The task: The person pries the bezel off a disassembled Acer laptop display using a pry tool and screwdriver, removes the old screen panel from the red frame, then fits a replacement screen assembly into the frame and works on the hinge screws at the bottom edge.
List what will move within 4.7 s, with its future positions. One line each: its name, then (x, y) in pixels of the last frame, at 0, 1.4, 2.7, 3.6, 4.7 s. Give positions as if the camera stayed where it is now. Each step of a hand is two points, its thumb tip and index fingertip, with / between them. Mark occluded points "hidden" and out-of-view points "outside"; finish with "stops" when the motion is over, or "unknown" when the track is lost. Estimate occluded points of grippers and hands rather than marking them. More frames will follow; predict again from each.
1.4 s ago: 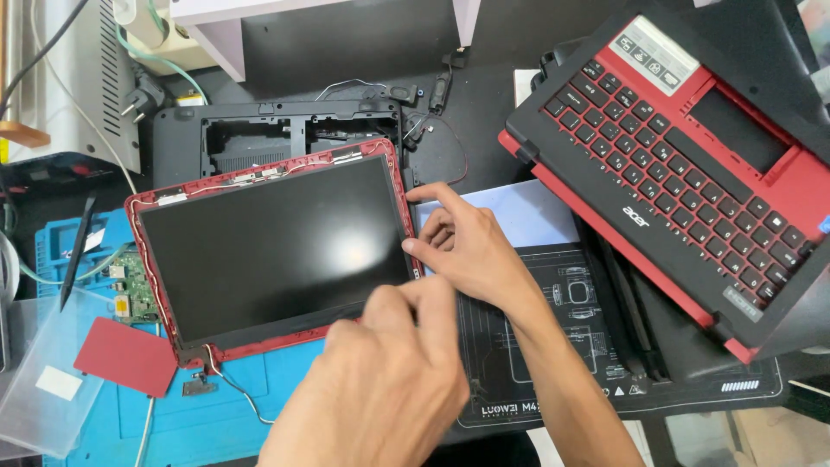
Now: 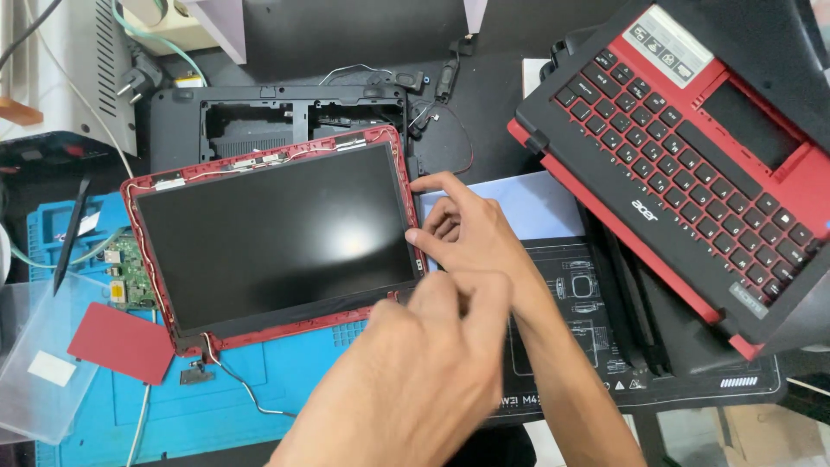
black-handled screwdriver: hidden (278, 312) (283, 314) (302, 305) (418, 297)
left hand: (451, 354)/(436, 304) (216, 321)/(212, 326) (223, 323)/(230, 334) (254, 336)/(234, 313) (385, 335)/(390, 323)
right hand: (412, 238)/(413, 192) (410, 286)/(402, 270) (396, 272)/(391, 260) (398, 274)/(397, 261) (421, 244)/(419, 201)

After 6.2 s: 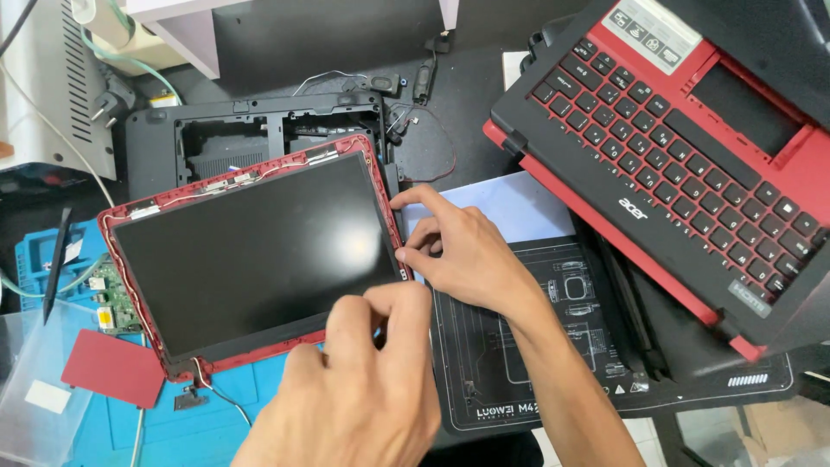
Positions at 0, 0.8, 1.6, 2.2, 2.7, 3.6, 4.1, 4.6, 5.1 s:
black-handled screwdriver: hidden (249, 311) (298, 336) (306, 341) (294, 337) (293, 329) (254, 339) (277, 348) (276, 347)
left hand: (398, 348)/(359, 321) (186, 330)/(182, 336) (240, 343)/(250, 376) (250, 349)/(260, 380) (248, 353)/(243, 354) (261, 352)/(238, 345) (199, 359)/(200, 367) (218, 368)/(216, 370) (241, 382)/(221, 360)
right hand: (403, 257)/(397, 211) (404, 247)/(390, 240) (383, 281)/(380, 267) (378, 311)/(367, 279) (376, 307)/(369, 280) (368, 288)/(360, 281) (386, 245)/(386, 263) (390, 282)/(398, 264) (385, 287)/(392, 269)

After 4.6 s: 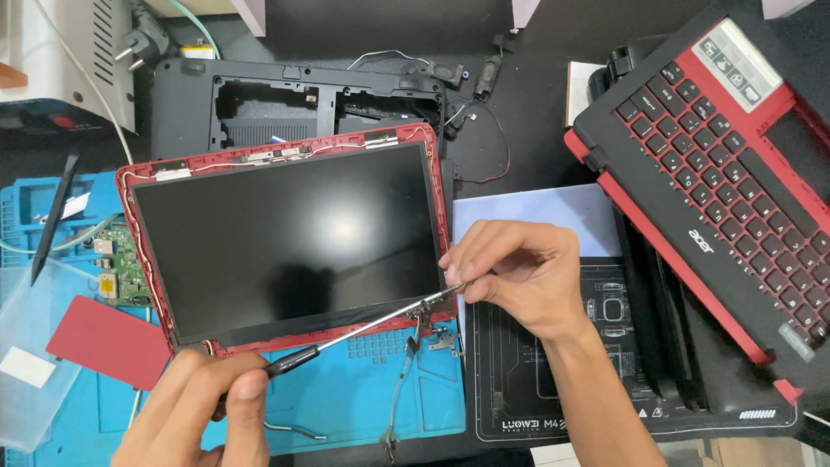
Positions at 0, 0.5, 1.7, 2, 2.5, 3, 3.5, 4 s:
black-handled screwdriver: (319, 348) (319, 347) (447, 344) (457, 341) (453, 340) (446, 340) (448, 343) (460, 341)
left hand: (257, 364)/(253, 366) (279, 382)/(261, 357) (439, 377)/(414, 380) (446, 374)/(430, 392) (440, 377)/(424, 372) (432, 376)/(407, 377) (437, 377)/(410, 385) (460, 381)/(434, 393)
right hand: (468, 294)/(473, 275) (456, 297)/(467, 280) (455, 313)/(437, 198) (458, 311)/(439, 200) (455, 313)/(438, 202) stops

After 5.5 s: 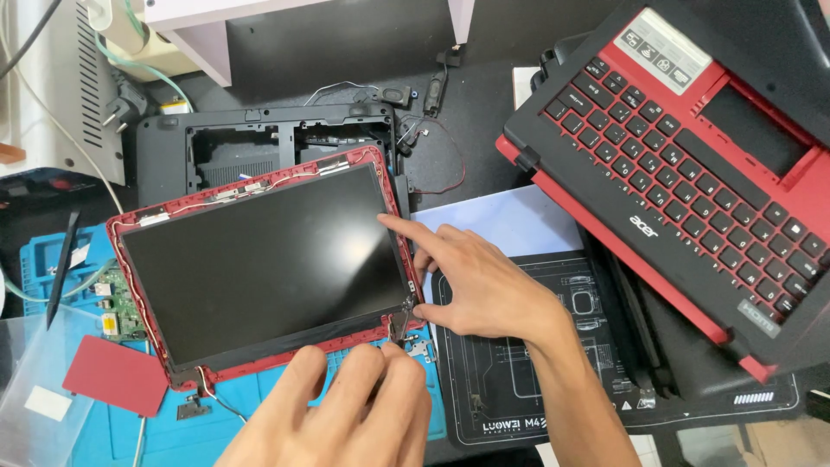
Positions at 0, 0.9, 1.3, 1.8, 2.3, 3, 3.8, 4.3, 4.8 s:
black-handled screwdriver: (399, 341) (424, 329) hidden hidden hidden hidden hidden (31, 366) (47, 376)
left hand: (401, 378)/(378, 389) (477, 405)/(444, 368) (415, 370)/(374, 347) (454, 370)/(418, 349) (470, 371)/(421, 358) (426, 366)/(384, 332) (355, 375)/(330, 362) (37, 393)/(33, 396) (46, 400)/(20, 405)
right hand: (419, 317)/(386, 217) (432, 317)/(384, 220) (413, 322)/(386, 220) (426, 314)/(386, 218) (426, 317)/(385, 220) (409, 322)/(384, 222) (401, 322)/(365, 224) (394, 295)/(376, 201) (398, 278)/(397, 186)

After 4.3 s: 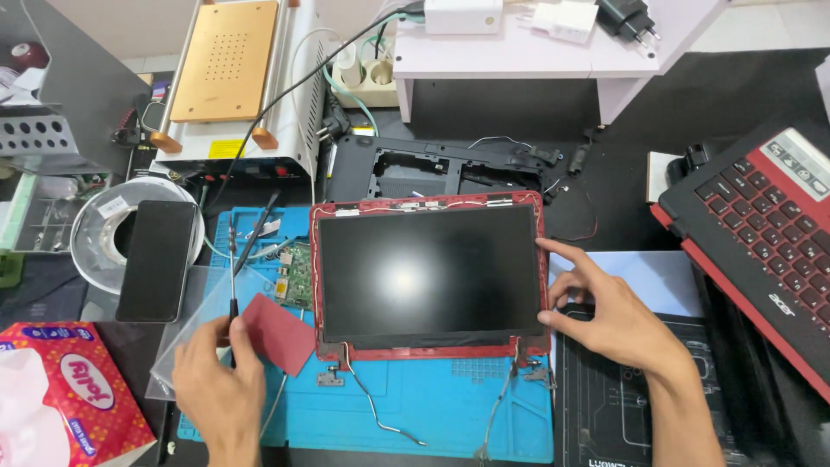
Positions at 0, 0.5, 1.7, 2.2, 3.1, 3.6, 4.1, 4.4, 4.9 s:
black-handled screwdriver: (233, 301) (236, 312) (252, 307) stops
laptop screen in red lid: (429, 276) (429, 276) (434, 286) (418, 291) (416, 294) (438, 285) (451, 284) (451, 279) (437, 287)
black Acer screen bezel: (781, 305) (781, 305) (781, 305) (781, 305) (774, 320) outside (778, 318) (658, 319) (457, 230)
left hand: (240, 323)/(232, 325) (240, 331)/(222, 329) (328, 313)/(330, 301) (311, 304)/(317, 291) (315, 304)/(318, 291) (334, 298)/(335, 290) (353, 289)/(332, 289) (342, 285)/(331, 278) (289, 328)/(320, 312)
right hand: (539, 319)/(537, 237) (540, 306)/(552, 229) (562, 298)/(568, 265) (687, 292)/(740, 232) (720, 309)/(763, 263) (824, 344)/outside unknown

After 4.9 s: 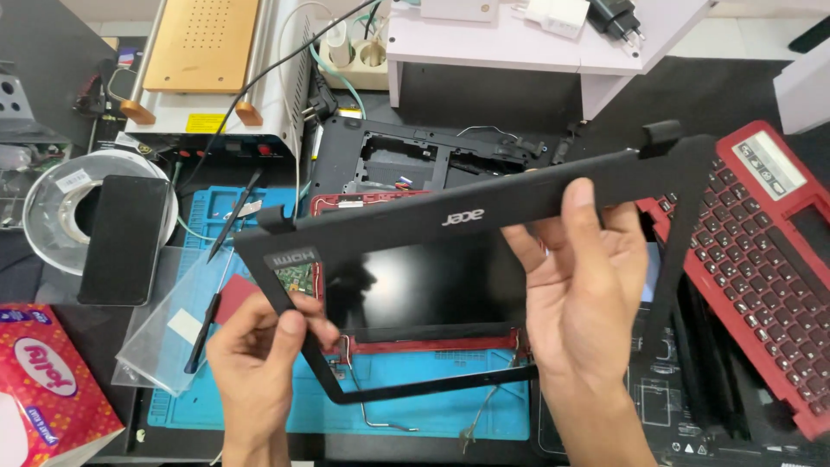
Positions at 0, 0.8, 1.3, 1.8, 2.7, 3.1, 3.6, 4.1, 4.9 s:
black Acer screen bezel: (463, 217) (423, 199) (436, 203) (441, 209) (574, 125) (491, 229) (441, 305) (440, 298) (457, 297)
left hand: (284, 318)/(312, 300) (296, 253)/(315, 259) (310, 248)/(320, 247) (316, 255)/(310, 247) (353, 310)/(373, 282) (239, 181)/(262, 190) (361, 143)/(359, 163) (347, 157)/(348, 180) (364, 166)/(364, 186)
right hand: (586, 189)/(572, 176) (571, 287)/(559, 261) (545, 313)/(551, 278) (547, 318)/(555, 281) (529, 311)/(523, 299) (561, 370)/(518, 325) (575, 314)/(573, 292) (554, 376)/(532, 346) (543, 385)/(526, 355)

